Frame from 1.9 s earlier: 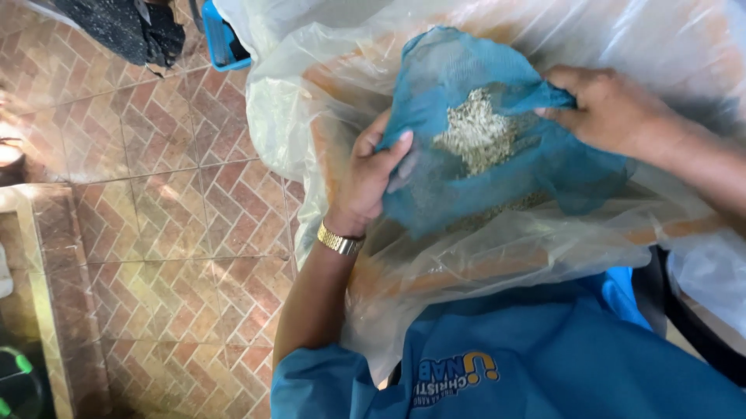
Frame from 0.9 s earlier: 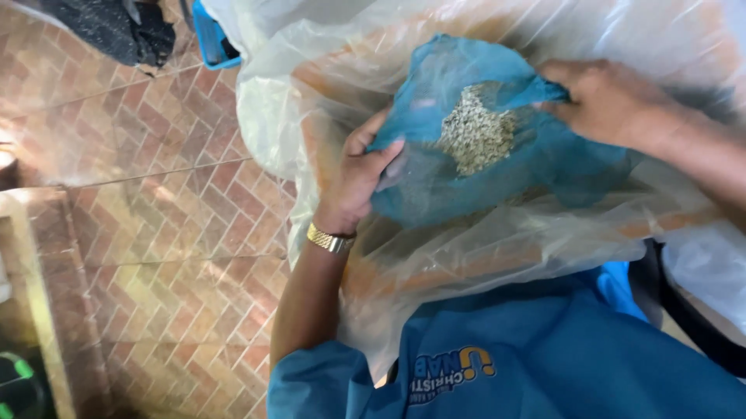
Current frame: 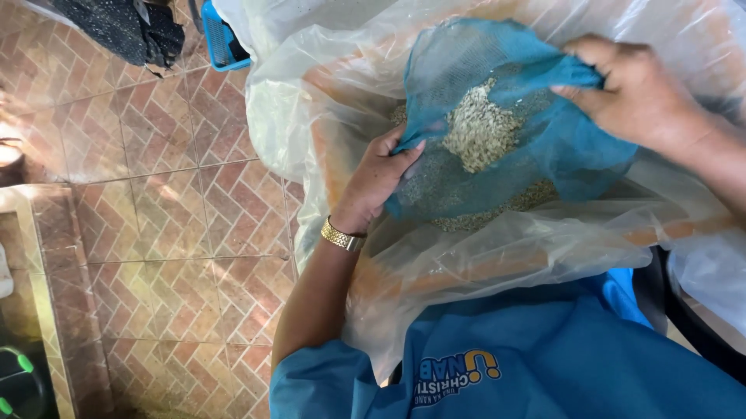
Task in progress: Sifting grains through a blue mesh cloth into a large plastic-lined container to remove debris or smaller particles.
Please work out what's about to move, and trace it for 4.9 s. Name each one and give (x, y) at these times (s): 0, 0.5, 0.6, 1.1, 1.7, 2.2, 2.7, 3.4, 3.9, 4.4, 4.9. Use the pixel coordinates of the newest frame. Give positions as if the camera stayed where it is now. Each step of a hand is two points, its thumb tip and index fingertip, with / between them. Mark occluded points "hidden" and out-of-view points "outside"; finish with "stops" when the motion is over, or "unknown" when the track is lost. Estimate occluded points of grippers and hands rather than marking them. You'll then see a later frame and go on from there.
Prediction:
blue mesh cloth: (501, 122) (503, 116) (504, 116) (502, 123) (501, 105) (497, 106) (507, 109) (511, 100) (496, 107) (487, 118) (482, 121)
small pile of pale grains: (481, 128) (483, 124) (488, 126) (487, 136) (481, 112) (475, 106) (480, 114) (473, 108) (471, 111) (458, 119) (459, 122)
left hand: (425, 142)/(440, 125) (425, 144)/(438, 130) (424, 144)/(440, 130) (422, 140)/(436, 120) (421, 141)/(431, 131) (419, 141)/(426, 130) (427, 143)/(427, 147) (411, 139)/(410, 117) (422, 134)/(427, 113) stops
right hand: (557, 86)/(563, 76) (566, 78)/(573, 58) (561, 80)/(564, 60) (557, 84)/(562, 62) (565, 76)/(567, 66) (557, 84)/(559, 68) (565, 77)/(580, 56) (584, 65)/(588, 18) (564, 79)/(553, 46) (572, 83)/(546, 56) (572, 95)/(536, 66)

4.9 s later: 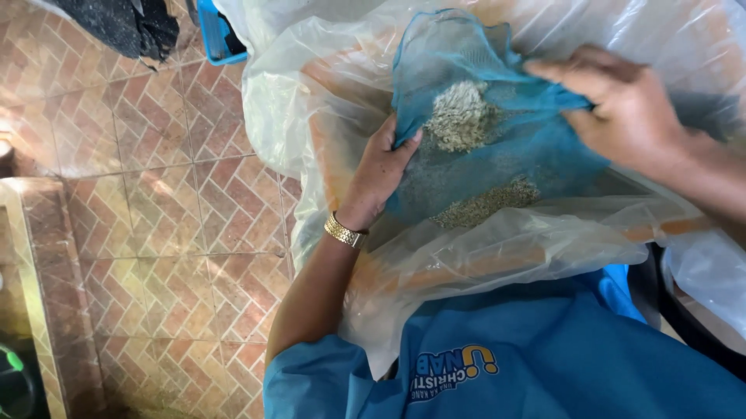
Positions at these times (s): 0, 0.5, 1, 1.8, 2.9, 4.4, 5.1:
blue mesh cloth: (484, 116) (488, 114) (490, 111) (488, 118) (504, 121) (487, 120) (489, 117)
small pile of pale grains: (460, 118) (467, 122) (466, 123) (466, 106) (475, 124) (472, 128) (475, 119)
left hand: (422, 130)/(426, 111) (425, 131)/(428, 106) (424, 133)/(427, 109) (427, 133)/(431, 118) (424, 132)/(431, 111) (432, 141)/(436, 131) (431, 136)/(433, 107)
right hand: (574, 92)/(539, 62) (573, 93)/(544, 64) (578, 78)/(552, 47) (581, 88)/(546, 62) (550, 106)/(550, 91) (553, 109)/(558, 73) (561, 104)/(567, 81)

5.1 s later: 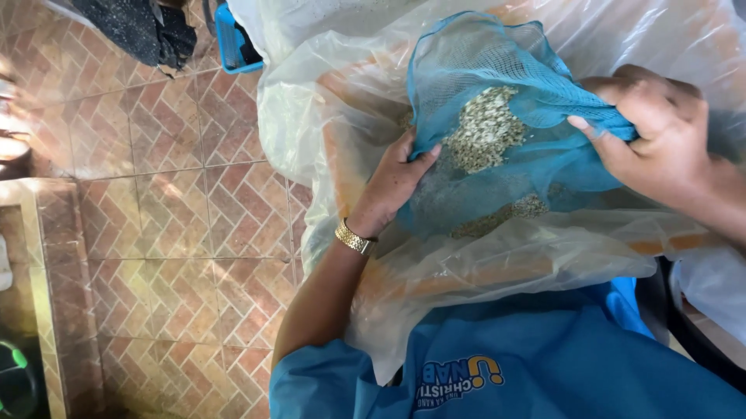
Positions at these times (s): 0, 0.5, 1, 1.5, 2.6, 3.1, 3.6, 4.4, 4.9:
blue mesh cloth: (499, 128) (491, 133) (490, 141) (496, 144) (507, 132) (498, 145) (502, 141) (496, 133) (505, 140)
small pile of pale grains: (485, 129) (479, 127) (481, 143) (487, 137) (507, 123) (484, 137) (491, 136) (485, 130) (492, 129)
left hand: (442, 145)/(444, 117) (446, 147)/(454, 128) (448, 151)/(459, 118) (444, 145)/(454, 112) (441, 149)/(435, 151) (450, 158)/(448, 157) (449, 155)/(448, 153) (444, 155)/(446, 143) (440, 148)/(442, 133)
right hand: (570, 116)/(576, 94) (549, 129)/(548, 111) (545, 134)/(547, 111) (545, 129)/(546, 109) (565, 107)/(560, 79) (570, 116)/(553, 79) (575, 113)/(561, 74) (564, 120)/(544, 84) (561, 111)/(549, 71)

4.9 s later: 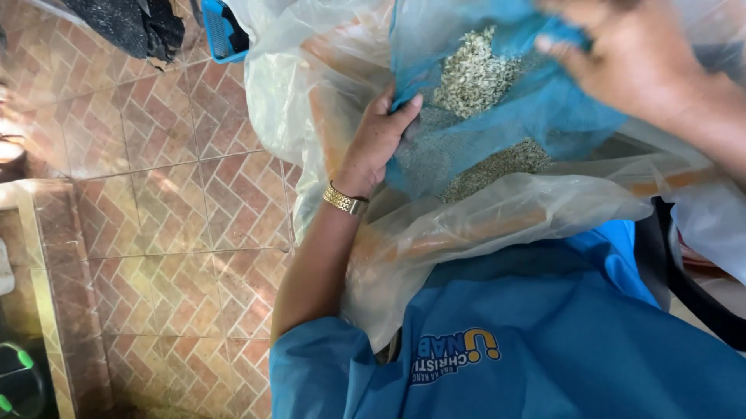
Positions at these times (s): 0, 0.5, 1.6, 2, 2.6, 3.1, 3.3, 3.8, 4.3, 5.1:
blue mesh cloth: (490, 87) (500, 111) (513, 124) (506, 101) (494, 101) (504, 99) (505, 102) stops
small pile of pale grains: (476, 77) (477, 97) (487, 126) (479, 104) (472, 116) (478, 117) (478, 121) (475, 118) (476, 123) (479, 124)
left hand: (423, 100)/(426, 86) (422, 112)/(425, 100) (464, 120)/(431, 128) (441, 90)/(424, 71) (427, 94)/(421, 70) (429, 99)/(425, 86) (427, 98)/(424, 86) (432, 97)/(429, 78) (431, 95)/(428, 81) (423, 97)/(426, 92)
right hand: (545, 52)/(531, 10) (548, 63)/(570, 42) (494, 104)/(476, 104) (467, 148)/(448, 123) (469, 131)/(464, 118) (490, 147)/(488, 111) (506, 139)/(481, 134) (498, 122)/(482, 109) (498, 107)/(474, 95) (507, 107)/(475, 80)

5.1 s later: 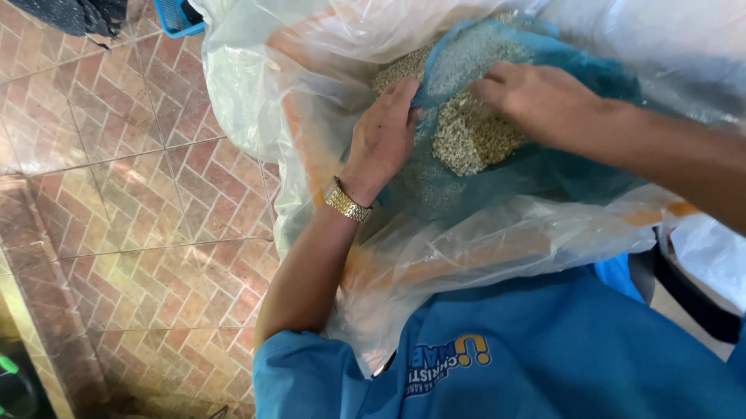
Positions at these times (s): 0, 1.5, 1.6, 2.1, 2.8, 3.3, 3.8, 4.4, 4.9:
right hand: (505, 114)/(471, 85) (499, 117)/(490, 110) (475, 134)/(469, 127) (510, 110)/(484, 110) (488, 152)/(469, 141) (527, 106)/(484, 98) (504, 138)/(473, 129) (531, 111)/(498, 110) (512, 120)/(510, 124)

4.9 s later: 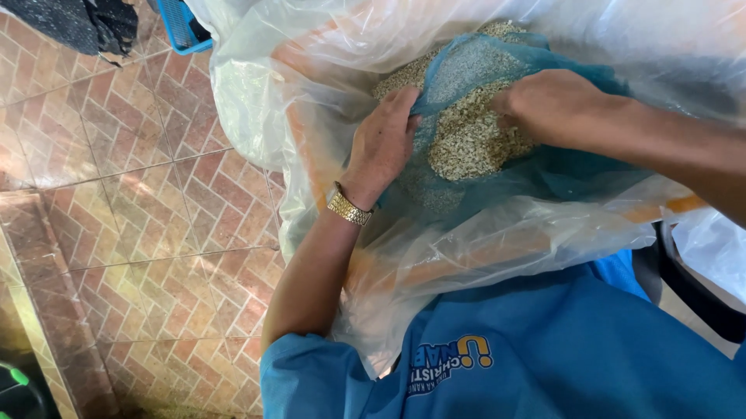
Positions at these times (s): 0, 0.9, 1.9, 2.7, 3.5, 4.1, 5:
left hand: (414, 119)/(419, 110) (416, 120)/(418, 113) (417, 116)/(416, 108) (416, 117)/(415, 111) (416, 117)/(417, 108) (420, 117)/(413, 113) (399, 147)/(404, 150)
right hand: (511, 121)/(509, 125) (505, 120)/(494, 116) (511, 121)/(501, 122) (521, 113)/(512, 104) (481, 147)/(471, 134) (505, 101)/(491, 86) (597, 125)/(571, 57)

